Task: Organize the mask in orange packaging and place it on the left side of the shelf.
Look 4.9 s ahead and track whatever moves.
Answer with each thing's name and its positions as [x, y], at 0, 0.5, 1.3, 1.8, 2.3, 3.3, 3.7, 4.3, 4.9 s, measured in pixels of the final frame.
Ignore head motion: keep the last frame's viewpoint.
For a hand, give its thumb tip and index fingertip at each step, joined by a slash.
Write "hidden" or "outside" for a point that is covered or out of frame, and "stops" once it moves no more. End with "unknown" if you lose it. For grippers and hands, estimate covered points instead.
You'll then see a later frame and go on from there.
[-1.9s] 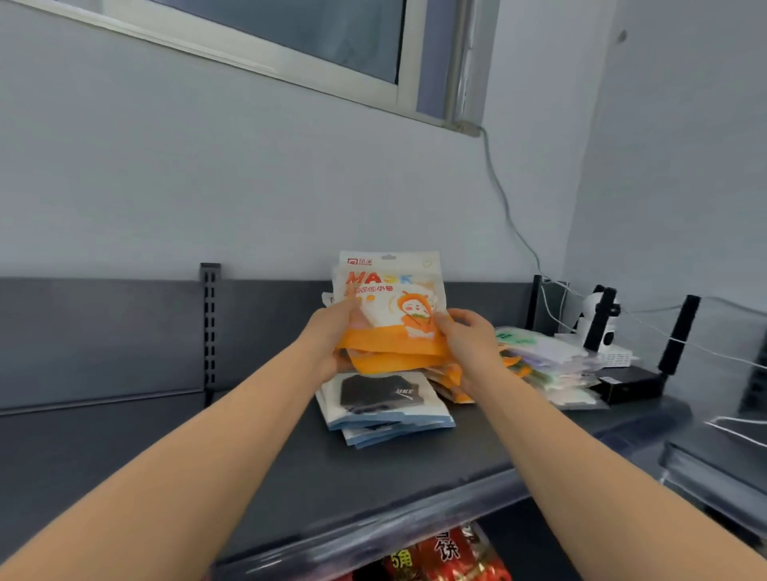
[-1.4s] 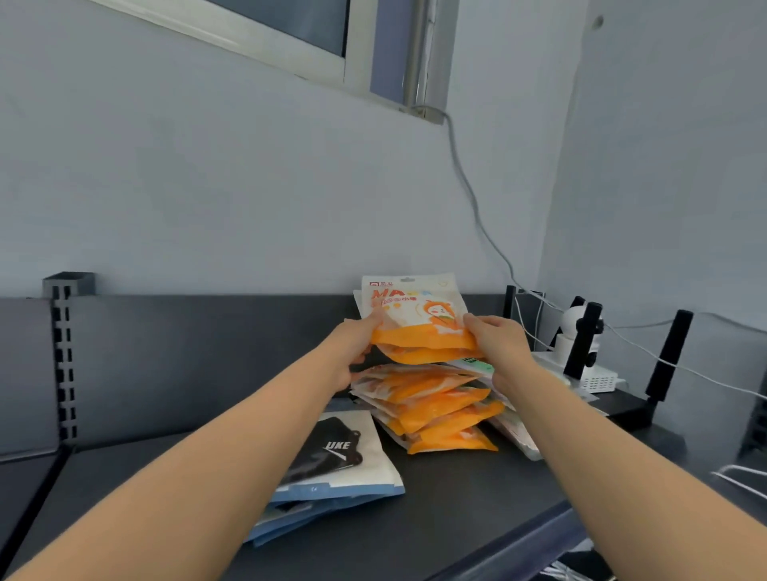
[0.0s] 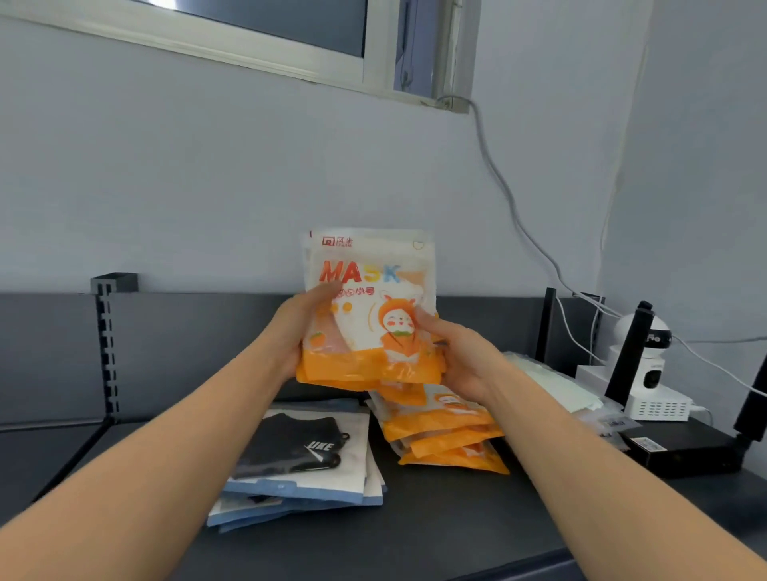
stack of orange mask packs: [370, 309] [287, 357] [288, 362] [284, 362] [266, 335] outside outside outside outside
left hand: [348, 291]/[352, 294] [278, 388]/[283, 356] [274, 376]/[284, 346] [273, 391]/[277, 348] [251, 342]/[245, 335] outside outside outside outside
right hand: [408, 318]/[402, 327] [304, 414]/[310, 358] [291, 397]/[317, 350] [297, 379]/[320, 349] [308, 332]/[296, 333] outside outside outside outside

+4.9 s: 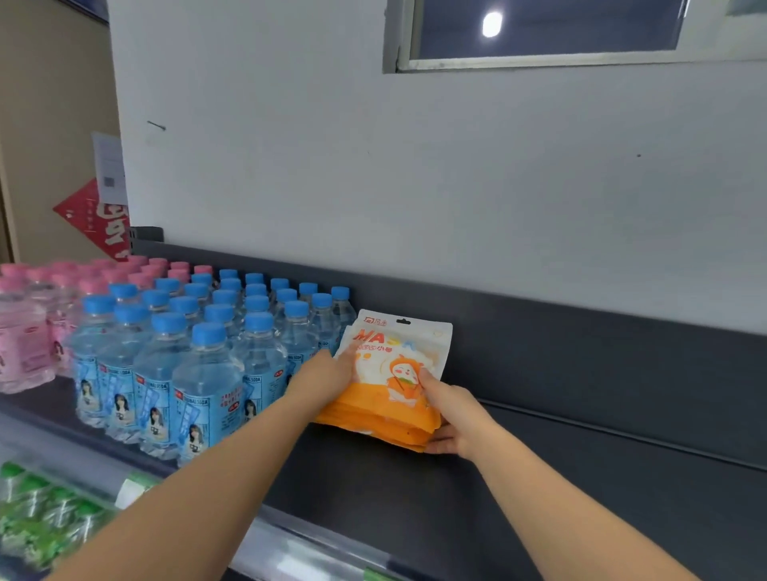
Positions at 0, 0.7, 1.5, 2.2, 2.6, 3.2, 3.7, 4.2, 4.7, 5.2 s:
stack of orange mask packs: [388, 380] [387, 386] [391, 381] [406, 379] stops
left hand: [352, 342]/[328, 347] [384, 375]/[368, 330] [402, 406]/[383, 333] [741, 466]/[709, 426] outside outside outside outside outside outside
right hand: [415, 368]/[424, 393] [412, 357]/[428, 389] [446, 372]/[447, 386] outside outside outside outside outside outside outside

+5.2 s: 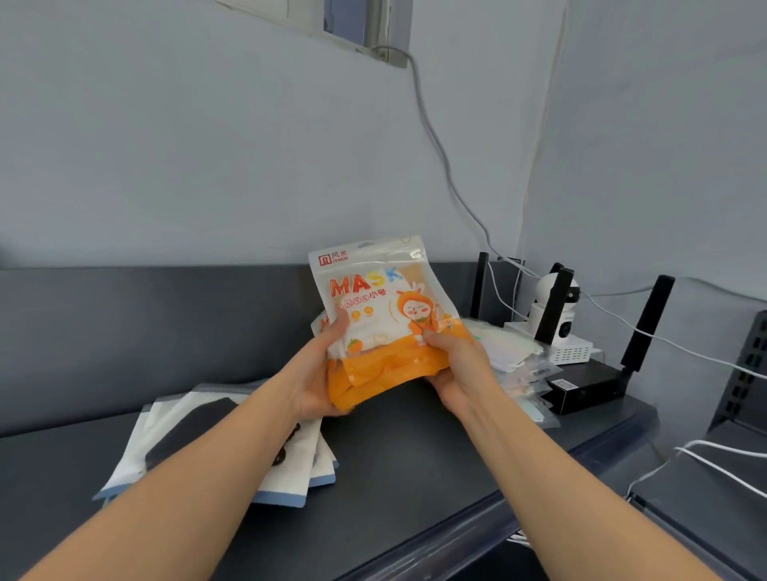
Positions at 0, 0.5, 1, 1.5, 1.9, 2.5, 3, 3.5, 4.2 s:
stack of orange mask packs: [383, 323] [372, 358] [374, 347] [375, 352] [358, 300] [96, 355] outside hidden outside
left hand: [350, 314]/[371, 336] [366, 379]/[356, 333] [360, 394]/[346, 331] [361, 401]/[355, 354] [337, 317]/[330, 314] outside/[11, 392] unknown
right hand: [415, 338]/[423, 317] [379, 397]/[390, 351] [382, 398]/[399, 342] [380, 398]/[391, 359] [391, 320]/[383, 316] [200, 348]/[186, 362] outside outside outside

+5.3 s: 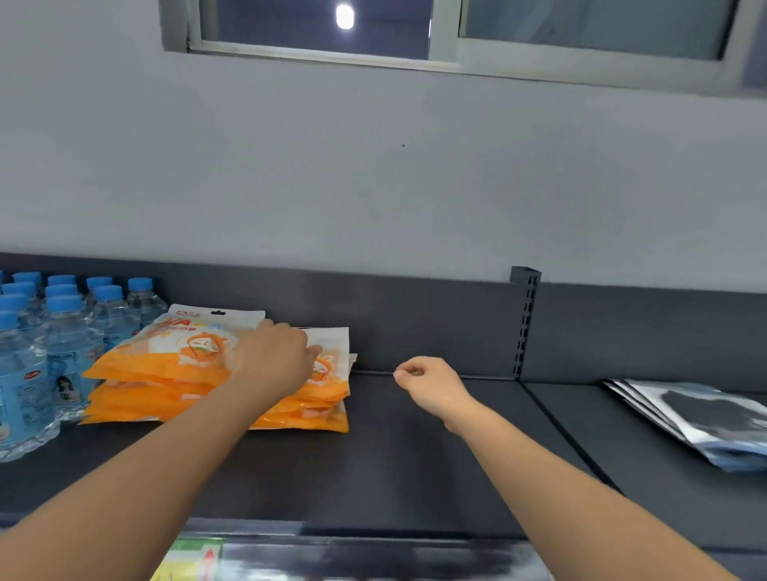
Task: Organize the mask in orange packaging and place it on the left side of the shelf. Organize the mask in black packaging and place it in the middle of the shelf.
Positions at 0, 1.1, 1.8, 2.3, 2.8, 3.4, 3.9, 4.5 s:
stack of orange mask packs: [312, 381] hidden hidden hidden hidden [281, 378] stops
stack of black mask packs: [698, 419] outside outside outside outside [686, 371] [488, 396] [444, 398]
left hand: [318, 338]/[294, 352] [680, 391]/[641, 392] [723, 362]/[678, 380] [724, 411]/[686, 372] [701, 416]/[654, 389] [570, 379]/[528, 375] [421, 383]/[397, 360] [417, 410]/[372, 396]
right hand: [398, 367]/[394, 368] outside outside outside [765, 399]/[762, 392] [654, 372]/[629, 363] [489, 396]/[489, 398] [450, 401]/[461, 406]

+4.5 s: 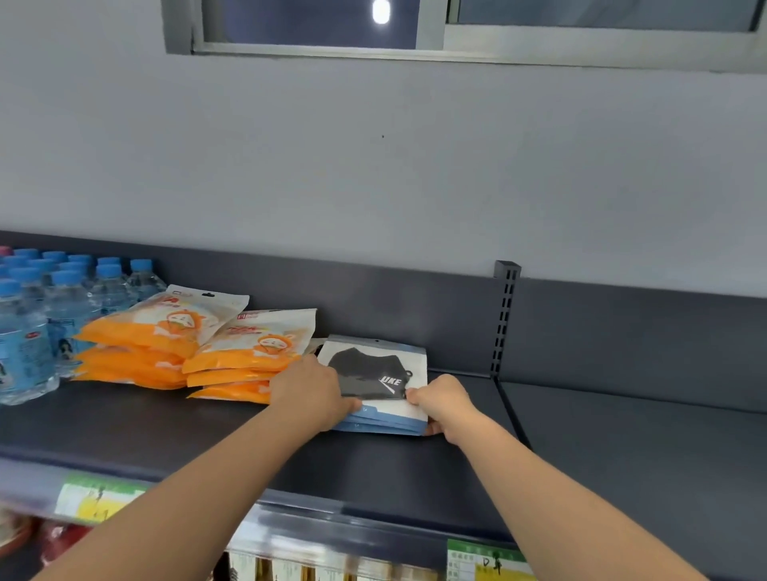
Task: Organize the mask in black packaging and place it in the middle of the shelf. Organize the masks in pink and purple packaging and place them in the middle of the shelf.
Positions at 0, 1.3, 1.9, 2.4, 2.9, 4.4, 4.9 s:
pastel mask packs with green label: outside outside outside outside outside outside [739, 351]
left hand: [362, 394]/[326, 378] outside outside outside outside outside/[753, 335] [754, 349]/[719, 341]
right hand: [404, 391]/[414, 396] outside outside outside outside outside outside

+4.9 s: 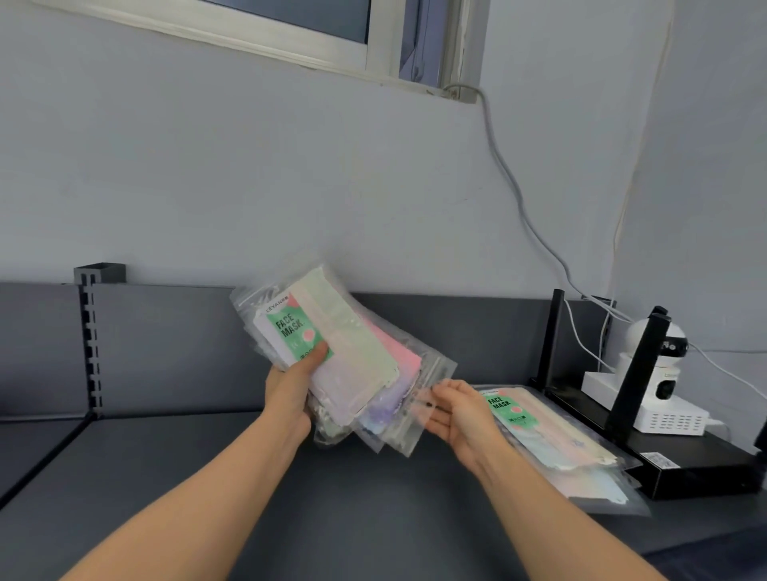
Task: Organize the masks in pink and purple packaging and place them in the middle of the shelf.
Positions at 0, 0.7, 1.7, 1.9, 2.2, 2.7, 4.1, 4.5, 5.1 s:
pastel mask packs with green label: [326, 350] [281, 379] [298, 341] [299, 339] [327, 438] [373, 448] [270, 401] [41, 435] outside
pink and purple mask pack: [389, 379] [419, 336] [333, 413] [329, 419] [377, 392] [431, 439] [309, 370] [125, 379] outside
blue and pink mask pack: hidden [381, 469] [381, 469] [381, 469] [381, 469] outside [263, 580] outside hidden
left hand: [330, 346]/[319, 341] [285, 372]/[274, 359] [297, 319]/[323, 350] [347, 373]/[338, 357] [362, 358]/[354, 371] [398, 392]/[393, 408] [308, 399]/[276, 373] [74, 395]/[75, 398] outside
right hand: [431, 392]/[433, 388] [520, 333]/[513, 316] [354, 268]/[360, 278] [350, 277]/[359, 283] [430, 314]/[436, 339] [408, 404]/[431, 409] [343, 386]/[344, 369] [171, 394]/[167, 380] outside

